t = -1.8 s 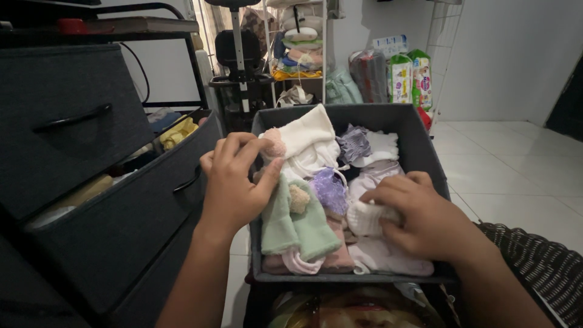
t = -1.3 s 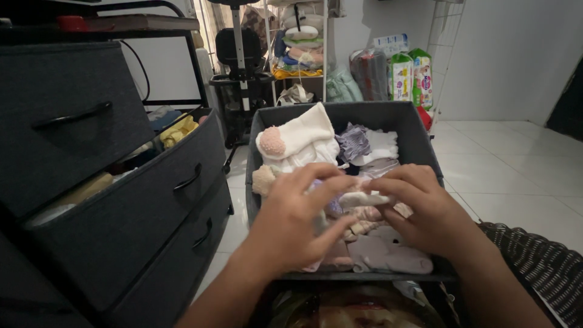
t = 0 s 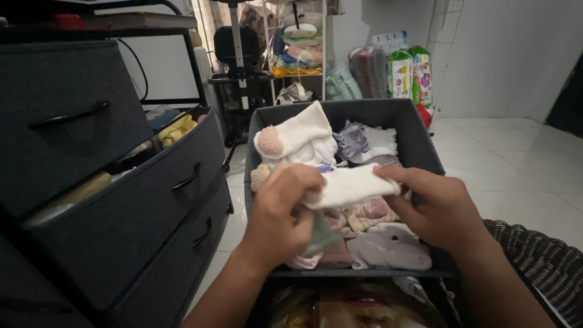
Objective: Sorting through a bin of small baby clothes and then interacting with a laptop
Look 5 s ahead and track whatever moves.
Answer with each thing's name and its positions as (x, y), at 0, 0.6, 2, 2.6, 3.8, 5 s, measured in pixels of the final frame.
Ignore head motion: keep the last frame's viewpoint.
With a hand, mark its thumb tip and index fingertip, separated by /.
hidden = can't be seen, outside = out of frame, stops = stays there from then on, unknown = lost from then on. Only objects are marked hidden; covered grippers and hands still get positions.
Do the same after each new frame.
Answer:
white baby sock with pink pom-pom: (351, 186) (280, 105) (300, 113) (290, 122) stops
gray-lavender frilly baby socks: (351, 139) (351, 139) (351, 139) (356, 138) (272, 92) (284, 110)
left hand: (298, 204)/(322, 190) (272, 146)/(277, 126) (296, 127)/(298, 122) (359, 173)/(355, 162) (259, 106)/(264, 76) (271, 113)/(275, 103)
right hand: (390, 196)/(380, 172) (389, 195)/(380, 159) (394, 188)/(384, 166) (394, 188)/(386, 168) (391, 193)/(383, 171) (390, 193)/(381, 178)

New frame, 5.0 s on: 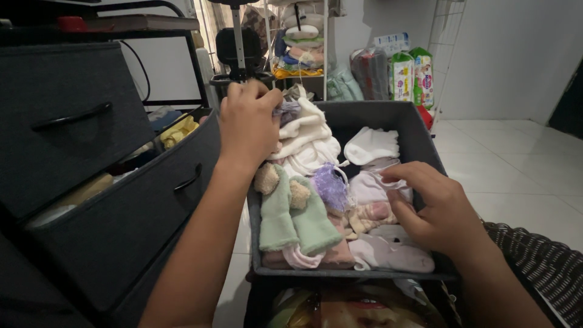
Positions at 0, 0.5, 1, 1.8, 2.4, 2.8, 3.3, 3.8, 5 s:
mint green baby sock with grip sole: (275, 210) (275, 210) (275, 210) (283, 201) (283, 200) (283, 200) (284, 201) (284, 201) (355, 168)
left hand: (273, 114)/(277, 104) (282, 120)/(274, 134) (284, 205)/(283, 194) (273, 230)/(297, 211) (269, 229)/(286, 222) (274, 230)/(287, 222) (275, 231)/(291, 223) (272, 226)/(291, 217) (348, 224)/(355, 183)
right hand: (393, 194)/(383, 180) (392, 195)/(382, 181) (394, 195)/(386, 181) (400, 190)/(388, 179) (396, 194)/(386, 181) (391, 198)/(382, 187) (383, 208)/(376, 196) (383, 209)/(375, 198) (389, 204)/(387, 159)

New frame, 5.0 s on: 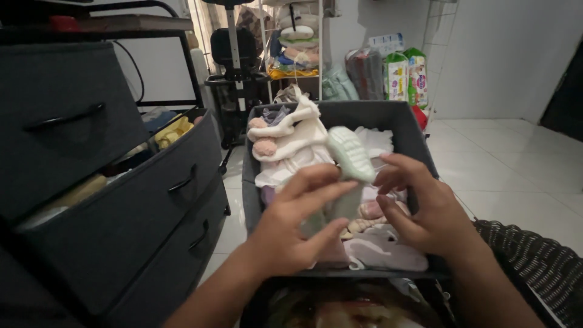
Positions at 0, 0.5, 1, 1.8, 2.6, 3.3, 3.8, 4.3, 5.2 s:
mint green baby sock with grip sole: (349, 167) (355, 188) (382, 174) (357, 192) (357, 194) (359, 193) (358, 195) (355, 199) (356, 201)
left hand: (342, 223)/(349, 182) (339, 239)/(356, 201) (364, 186)/(365, 175) (340, 191)/(343, 183) (340, 197)/(343, 178) (350, 199)/(348, 184) (351, 207)/(350, 165) (347, 196)/(347, 170) (347, 200)/(349, 172)
right hand: (383, 203)/(381, 158) (372, 208)/(370, 159) (391, 187)/(403, 150) (366, 206)/(364, 171) (366, 204)/(369, 186) (372, 197)/(373, 188) (370, 197)/(373, 197) (367, 202)/(370, 195) (369, 203)/(372, 166)

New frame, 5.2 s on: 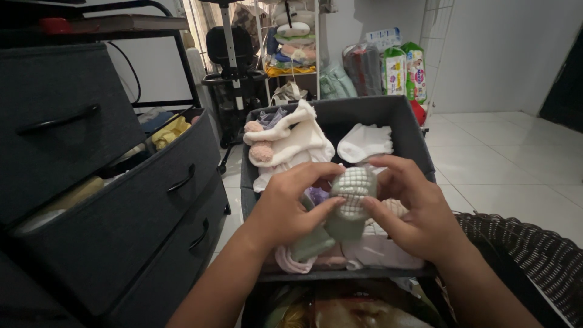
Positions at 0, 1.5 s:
left hand: (342, 200)/(344, 172) (346, 205)/(344, 185)
right hand: (365, 203)/(367, 166) (360, 208)/(359, 187)

